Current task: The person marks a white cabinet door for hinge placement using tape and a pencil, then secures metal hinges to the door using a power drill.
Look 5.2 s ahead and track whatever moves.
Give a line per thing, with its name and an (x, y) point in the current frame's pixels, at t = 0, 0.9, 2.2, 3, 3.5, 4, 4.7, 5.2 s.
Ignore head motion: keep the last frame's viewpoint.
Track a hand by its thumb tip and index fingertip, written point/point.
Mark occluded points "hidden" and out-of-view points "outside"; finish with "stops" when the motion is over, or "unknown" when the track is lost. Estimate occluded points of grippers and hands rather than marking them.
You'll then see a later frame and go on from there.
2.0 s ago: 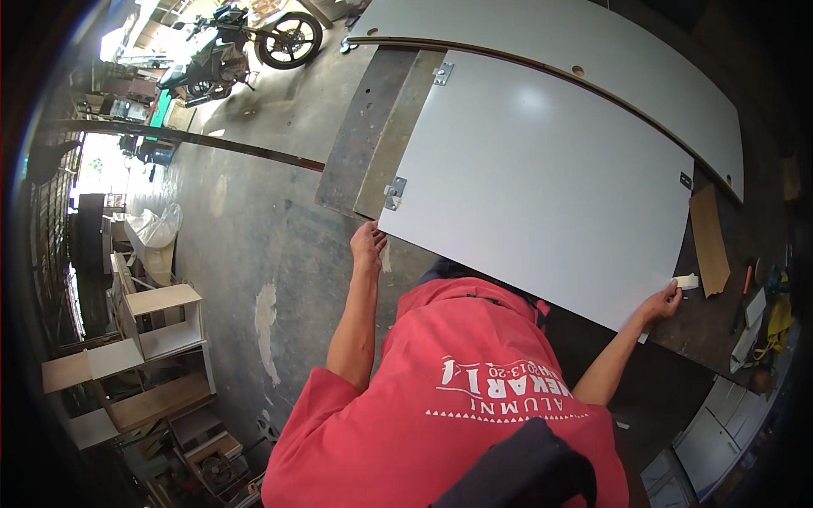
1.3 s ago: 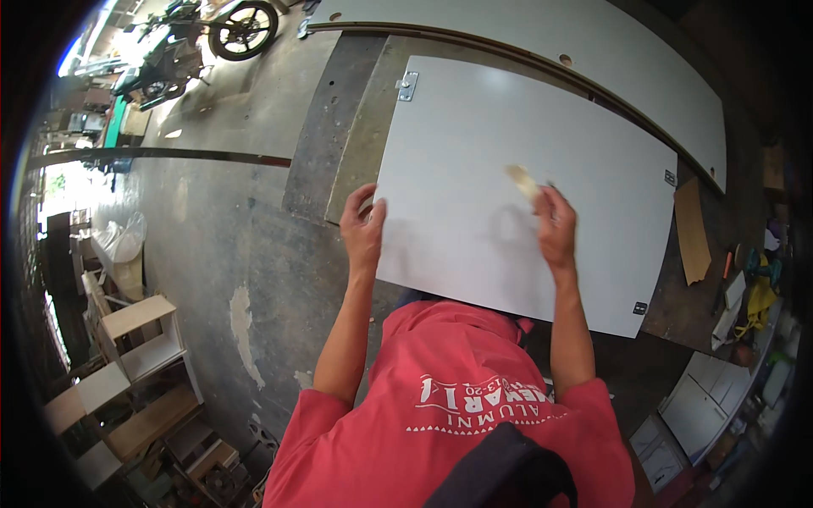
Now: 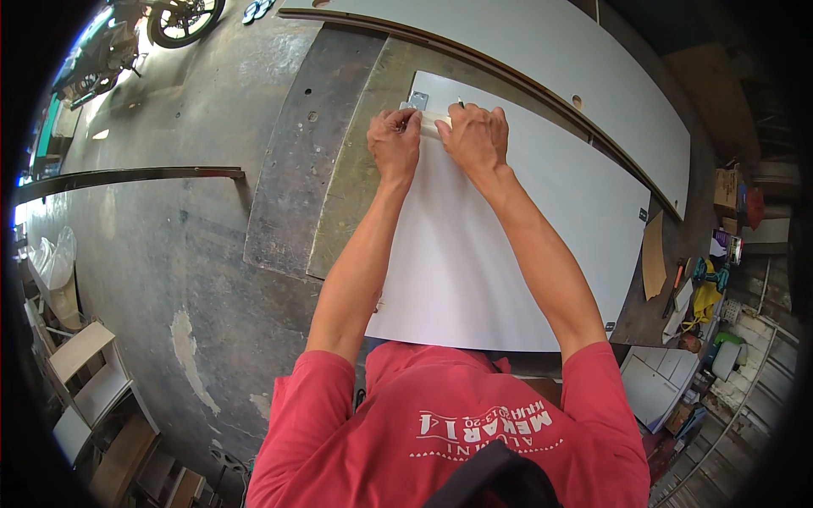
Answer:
roll of masking tape: (438, 126) (435, 117) hidden (443, 110) (458, 141) stops
short dark pencil: (460, 102) hidden hidden hidden (576, 255) (581, 271) (586, 292) (586, 292)
left hand: (417, 115)/(413, 111) (420, 114)/(415, 109) (420, 112)/(393, 93) (415, 110)/(384, 93) (407, 102)/(378, 87) (317, 197)/(295, 183) (519, 317)/(514, 303) (496, 397)/(489, 393)
right hand: (441, 126)/(454, 124) (440, 119)/(452, 117) (449, 121)/(457, 114) (453, 104)/(458, 99) (570, 275)/(587, 251) (573, 291)/(594, 278) (672, 319)/(677, 314) (677, 296)/(680, 289)

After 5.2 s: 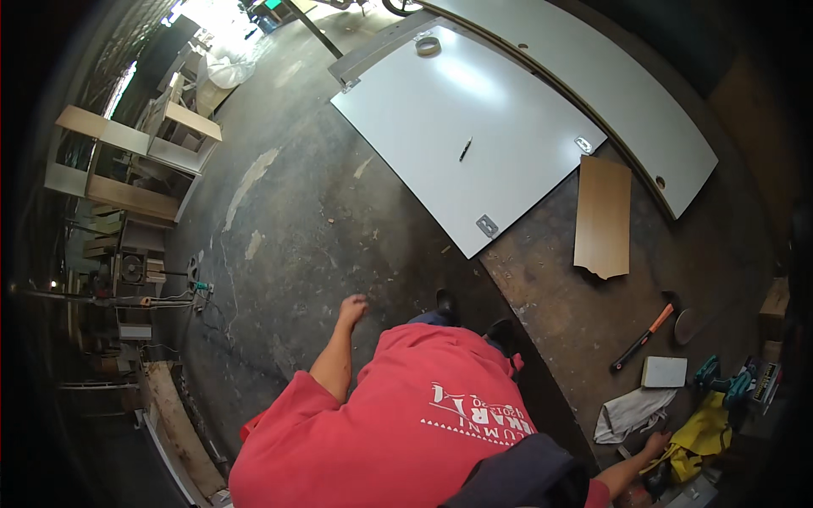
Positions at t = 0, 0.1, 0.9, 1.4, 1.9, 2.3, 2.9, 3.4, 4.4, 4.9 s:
roll of masking tape: (428, 47) (428, 47) (428, 47) (428, 47) (438, 41) stops
red utility knife: hidden hidden (701, 344) (435, 54) (449, 36) (453, 28) (440, 28) stops
left hand: (366, 305)/(366, 300) (363, 332)/(363, 332) (370, 131)/(368, 127) (410, 57)/(411, 59) (427, 42)/(442, 51) (432, 36)/(444, 48) stops
right hand: (662, 434)/(671, 430) (663, 432)/(670, 430) (693, 330)/(703, 340) (429, 62)/(440, 51) (438, 38)/(447, 43) (447, 32)/(454, 34) (443, 24)/(438, 27) stops

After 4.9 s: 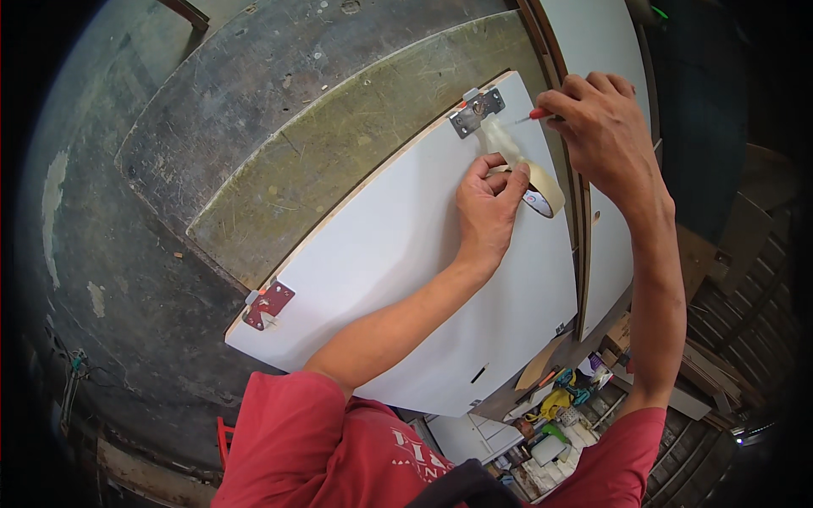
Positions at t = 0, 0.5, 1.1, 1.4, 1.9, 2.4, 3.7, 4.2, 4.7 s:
roll of masking tape: (539, 189) (538, 186) (536, 185) (533, 186) (538, 187) (538, 186) (540, 186) (539, 189) (446, 182)
red utility knife: (544, 112) (518, 93) (504, 86) (500, 92) (540, 113) (531, 114) (551, 101) (507, 85) (505, 83)
left hand: (524, 162)/(514, 162) (522, 161)/(514, 159) (522, 160)/(514, 157) (516, 158)/(509, 155) (522, 160)/(514, 158) (525, 162)/(512, 159) (525, 162)/(515, 160) (527, 164)/(517, 160) (436, 141)/(450, 130)
right hand: (562, 116)/(550, 106) (497, 117)/(521, 104) (482, 115)/(503, 99) (480, 113)/(507, 107) (543, 114)/(544, 105) (548, 111)/(537, 107) (566, 94)/(559, 92) (485, 113)/(508, 97) (480, 124)/(500, 92)

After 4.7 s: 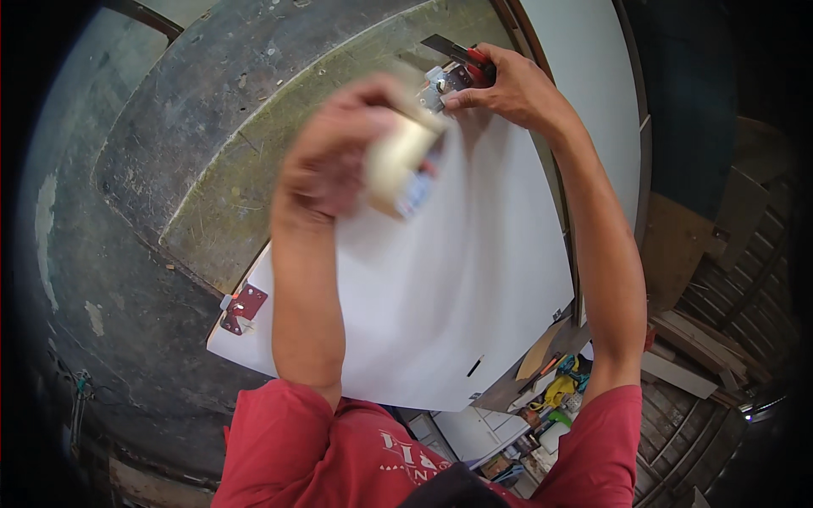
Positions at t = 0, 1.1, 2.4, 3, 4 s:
roll of masking tape: (404, 165) (289, 25) (318, 61) stops
short dark pencil: (475, 366) (475, 366) (487, 111) stops
red utility knife: (470, 60) (520, 231) stops
left hand: (388, 122)/(405, 110) outside (280, 49)/(281, 23) (275, 48)/(277, 23) (273, 45)/(276, 23)
right hand: (450, 106)/(470, 72) (519, 265)/(537, 257) (480, 101)/(475, 98) (482, 102)/(479, 104) (487, 103)/(482, 105)

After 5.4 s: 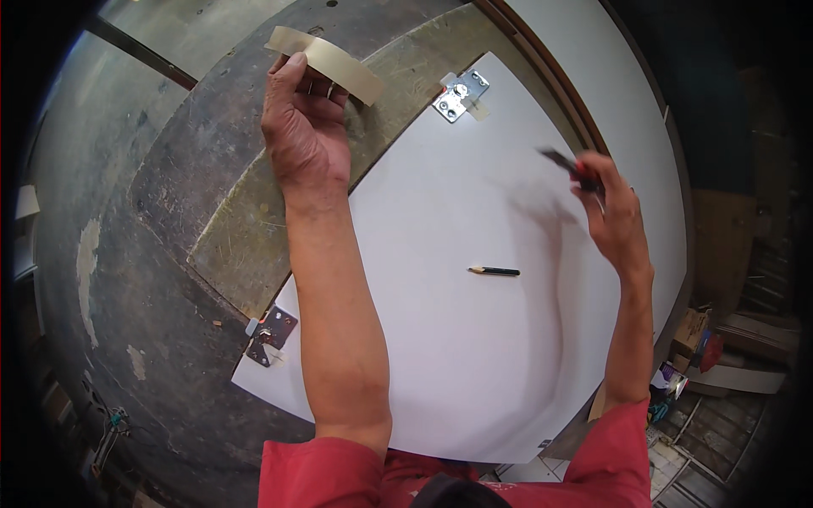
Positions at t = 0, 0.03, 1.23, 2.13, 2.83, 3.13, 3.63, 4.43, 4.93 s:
roll of masking tape: (330, 67) (329, 68) (335, 67) (338, 66) (341, 66) (341, 66) (344, 67) (349, 71) (352, 71)
red utility knife: (578, 171) (570, 154) (529, 72) (531, 70) (527, 69) (527, 67) (532, 64) stops
left hand: (287, 59)/(299, 51) (285, 60)/(297, 52) (291, 58)/(300, 43) (295, 57)/(301, 42) (295, 58)/(302, 44) (294, 59)/(300, 48) (293, 60)/(300, 50) (307, 47)/(307, 36) (308, 50)/(307, 38)
right hand: (573, 190)/(578, 160) (567, 176)/(569, 145) (532, 78)/(502, 77) (522, 82)/(503, 77) (519, 78)/(499, 75) (520, 76)/(502, 73) (530, 72)/(515, 65) (527, 74)/(511, 68) (532, 66)/(516, 62)

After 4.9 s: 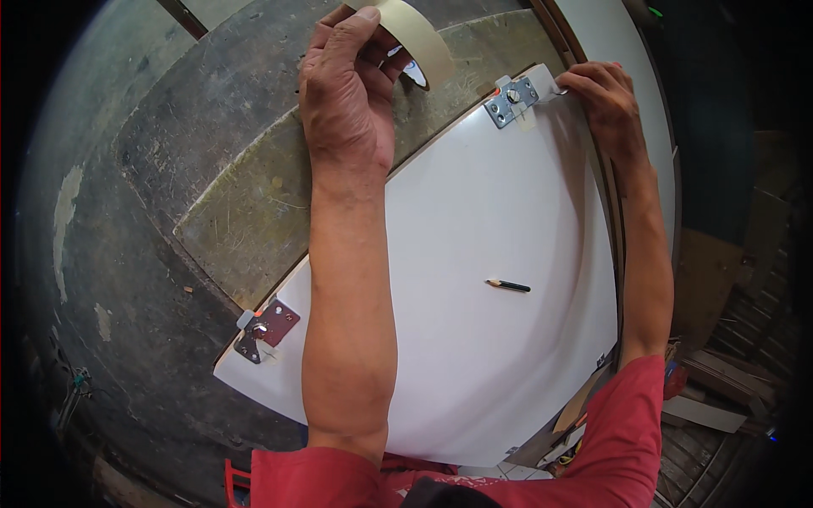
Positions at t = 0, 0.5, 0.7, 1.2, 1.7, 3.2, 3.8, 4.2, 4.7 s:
roll of masking tape: (410, 44) (449, 42) (473, 42) (442, 47) (439, 45) (454, 34) (447, 35) stops
red utility knife: (578, 84) (392, 320) (333, 360) (324, 334) (326, 333) (326, 332) (322, 337) stops
left hand: (370, 7)/outside (431, 28)/(428, 7) (465, 160)/(461, 109) (424, 335)/(418, 278) (427, 333)/(421, 281) (440, 338)/(437, 300) (439, 344)/(436, 311) (442, 339)/(439, 309) (447, 334)/(445, 307)
right hand: (574, 86)/(560, 77) (429, 312)/(341, 291) (378, 365)/(298, 348) (356, 351)/(291, 331) (358, 349)/(293, 327) (361, 351)/(294, 325) (354, 352)/(286, 327) stops

